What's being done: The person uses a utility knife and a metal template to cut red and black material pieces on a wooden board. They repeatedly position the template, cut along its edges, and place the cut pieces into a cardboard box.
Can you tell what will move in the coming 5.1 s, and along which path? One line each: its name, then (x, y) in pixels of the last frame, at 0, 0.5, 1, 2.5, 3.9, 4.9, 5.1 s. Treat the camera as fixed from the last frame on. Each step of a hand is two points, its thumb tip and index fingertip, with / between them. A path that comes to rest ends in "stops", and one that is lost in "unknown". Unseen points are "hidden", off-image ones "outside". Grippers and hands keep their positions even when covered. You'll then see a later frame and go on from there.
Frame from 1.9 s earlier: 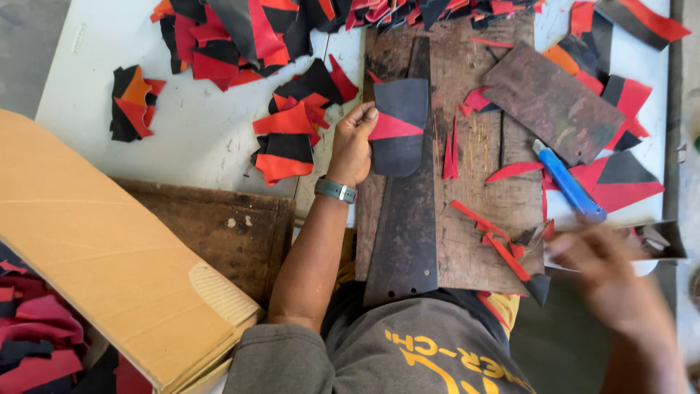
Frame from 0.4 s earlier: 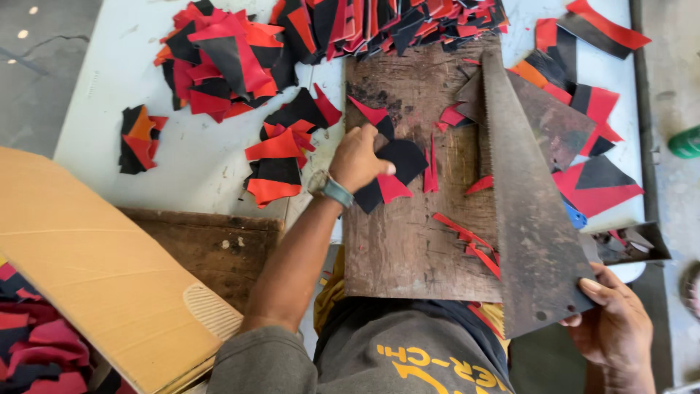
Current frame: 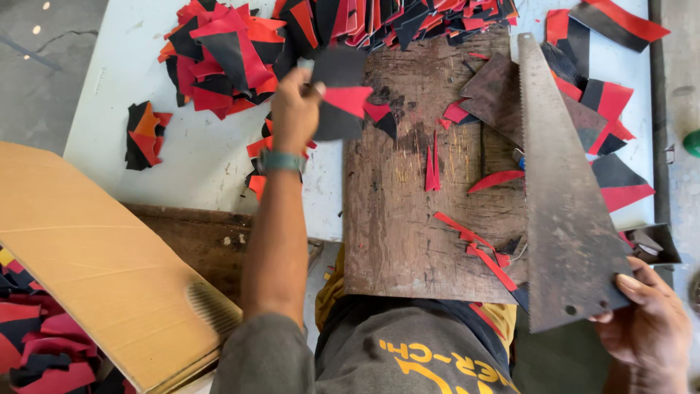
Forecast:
black leather piece with red triangle: (339, 95) (357, 76) (433, 188) (394, 145) (432, 148) stops
handleless saw blade: (563, 202) (614, 219) (608, 239) (424, 192) (410, 202) stops
blue utility knife: (521, 161) (521, 161) (521, 161) (521, 161) (502, 170) (412, 135) (411, 129)
small red and black offcut: (381, 117) (384, 105) (469, 195) hidden hidden hidden hidden
left hand: (321, 88)/(313, 86) (353, 61)/(346, 50) (436, 172)/(432, 159) (396, 135)/(388, 100) (414, 172)/(407, 128) (414, 174)/(408, 102) (410, 173)/(407, 104)
right hand: (628, 279)/(613, 270) (679, 319)/(664, 306) (679, 326)/(657, 302) (455, 272)/(447, 258) (532, 189)/(545, 164) (434, 113)/(453, 121) (431, 111)/(451, 118)

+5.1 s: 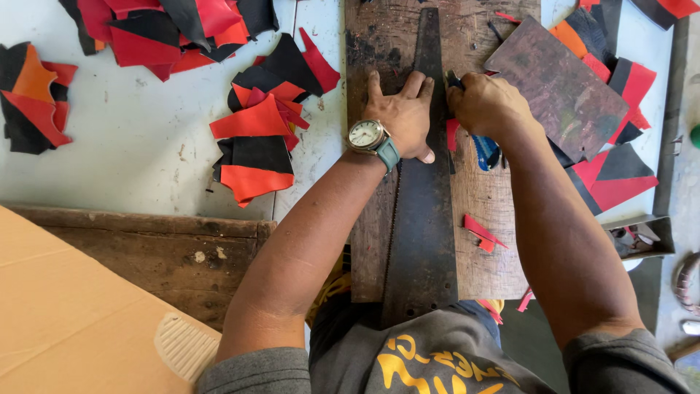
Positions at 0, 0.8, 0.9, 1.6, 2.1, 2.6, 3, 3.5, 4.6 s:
handleless saw blade: (423, 192) (422, 194) (423, 193) (424, 189) (423, 190) (424, 192) (423, 191) (424, 192) (429, 204)
blue utility knife: (481, 137) (474, 189) (477, 220) (479, 130) (479, 229) (482, 132) (470, 143) (519, 278) (554, 248)
left hand: (427, 165)/(425, 77) (431, 167)/(427, 74) (428, 168)/(425, 75) (430, 163)/(425, 76) (429, 167)/(426, 76) (430, 164)/(424, 78) (430, 167)/(426, 80) (423, 129)/(405, 68) (452, 170)/(435, 110)
right hand: (453, 88)/(470, 96) (447, 142)/(463, 143) (448, 169)/(464, 170) (450, 85)/(466, 89) (455, 183)/(470, 181) (458, 85)/(471, 93) (448, 109)/(454, 108) (483, 219)/(495, 220) (476, 156)/(496, 139)

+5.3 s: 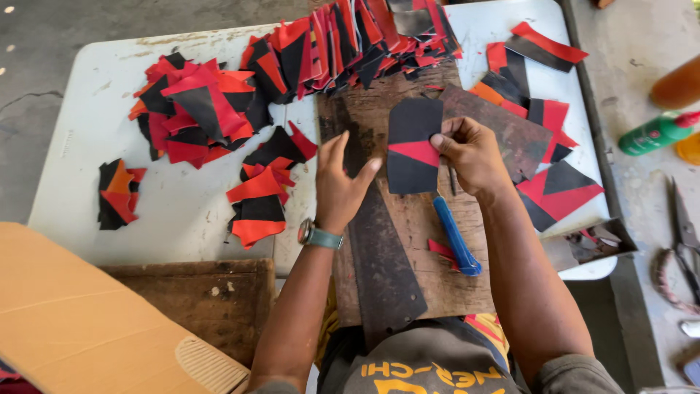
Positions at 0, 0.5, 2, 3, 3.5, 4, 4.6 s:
black leather piece with red triangle: (415, 147) (393, 145) (306, 141) (358, 171) stops
handleless saw blade: (374, 235) (393, 258) stops
rectangular metal template: (505, 131) (480, 128) (384, 218) (404, 221) stops
crimson and black leather patch: (549, 126) (549, 126) (549, 126) (568, 111) (576, 125) (585, 83) (550, 154)
left hand: (374, 163)/(345, 135) (368, 126)/(373, 124) (279, 131)/(288, 129) (335, 157)/(342, 158) (337, 160)/(345, 158) (334, 159)/(343, 160) (339, 153)/(346, 160)
right hand: (436, 137)/(439, 134) (500, 140)/(520, 113) (400, 217)/(397, 182) (595, 133)/(586, 124) (522, 169)/(532, 146) (645, 100)/(641, 96) (585, 170)/(597, 155)

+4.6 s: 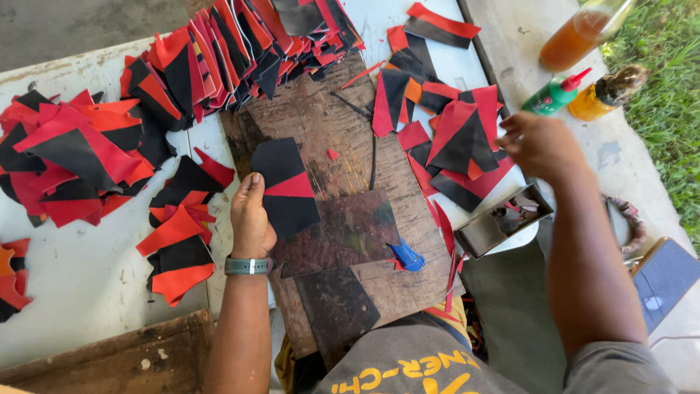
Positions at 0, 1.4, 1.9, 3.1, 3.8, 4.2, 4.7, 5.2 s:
black leather piece with red triangle: (285, 188) (294, 194) (294, 195) (305, 184) (336, 183) (339, 194) (339, 194) (324, 170)
curved red and black leather strip: (441, 26) (441, 26) (441, 26) (437, 16) (398, 174) (380, 186) (384, 189) (357, 174)
orange and black leather strip: (411, 83) (403, 72) (455, 55) (446, 63) stops
left hand: (256, 173)/(266, 179) (266, 187)/(278, 186) (266, 185)/(279, 182) (304, 187)/(295, 172) (327, 186)/(322, 162) (330, 196)/(324, 172) (330, 194)/(326, 172) (325, 177)/(318, 159)
right hand: (497, 144)/(505, 128) (418, 92)/(430, 50) (451, 72)/(456, 62) (455, 35)/(458, 12) (407, 141)/(400, 135) (385, 163)/(389, 139) (388, 182)/(389, 137) (376, 195)/(372, 177)

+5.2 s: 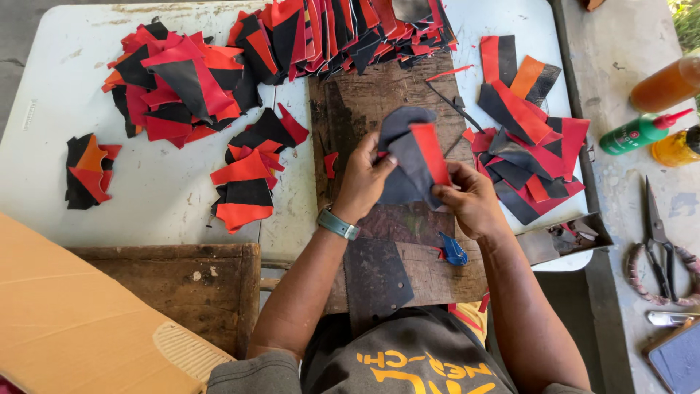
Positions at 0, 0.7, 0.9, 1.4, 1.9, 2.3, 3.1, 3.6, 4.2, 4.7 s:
black leather piece with red triangle: (398, 148) (372, 152) (369, 161) (371, 163) (371, 161) (378, 159) (412, 169) (428, 186) (412, 182) (416, 163)
curved red and black leather strip: (423, 162) (428, 170) (463, 179) (509, 177) stops
tapered red and black leather strip: (514, 113) (514, 113) (514, 113) (509, 109) (517, 110) (515, 122) (455, 163) (446, 178) (434, 198) hidden
left hand: (397, 155)/(395, 137) (367, 149)/(367, 134) (363, 158)/(363, 146) (364, 162)/(364, 148) (357, 152)/(361, 152) (364, 151)/(370, 145) (395, 159)/(406, 150) (426, 180)/(419, 157) (408, 179)/(402, 147) (416, 170)/(417, 147)
right hand: (438, 185)/(438, 167) (441, 199)/(439, 180) (487, 201)/(482, 183) (533, 126)/(552, 118) (534, 134)/(551, 112) (559, 111)/(555, 105) (461, 151)/(459, 125) (461, 134)/(420, 133) (483, 110)/(425, 112) (431, 134)/(439, 93)

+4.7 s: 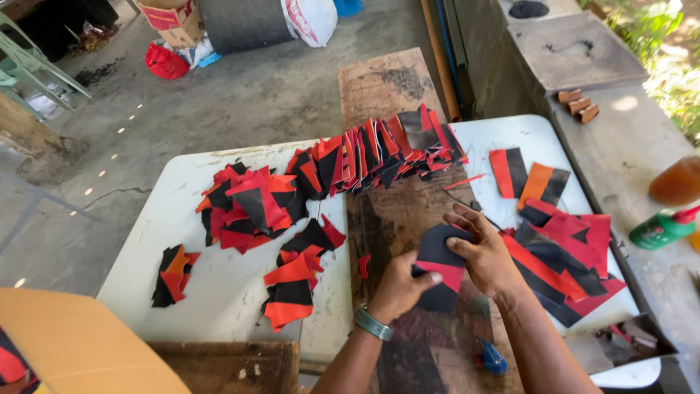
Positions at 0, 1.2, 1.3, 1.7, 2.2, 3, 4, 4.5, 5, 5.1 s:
rectangular metal template: (437, 323) (437, 323) (437, 323) (411, 319) (439, 288) (506, 272) (504, 269) (504, 251) (539, 249) (538, 249)
orange-red leather piece with black middle band: (289, 292) (289, 292) (289, 292) (295, 296) (294, 293) (355, 279) (415, 274) (419, 266) (451, 287) (451, 291)
left hand: (441, 275)/(439, 253) (295, 196)/(286, 193) (276, 219)/(268, 215) (303, 299)/(275, 289) (284, 271)/(272, 270) (340, 257)/(340, 247) (394, 253)/(405, 248) (405, 283)/(412, 295) (443, 296)/(428, 273) (442, 295)/(430, 277)
right hand: (451, 241)/(454, 206) (490, 377)/(478, 331) (491, 377)/(480, 334) (461, 344)/(465, 291) (481, 281)/(480, 272) (518, 296)/(531, 280) (541, 243)/(540, 240) (542, 230)/(545, 225) (585, 237)/(583, 233) (585, 236)/(584, 233)

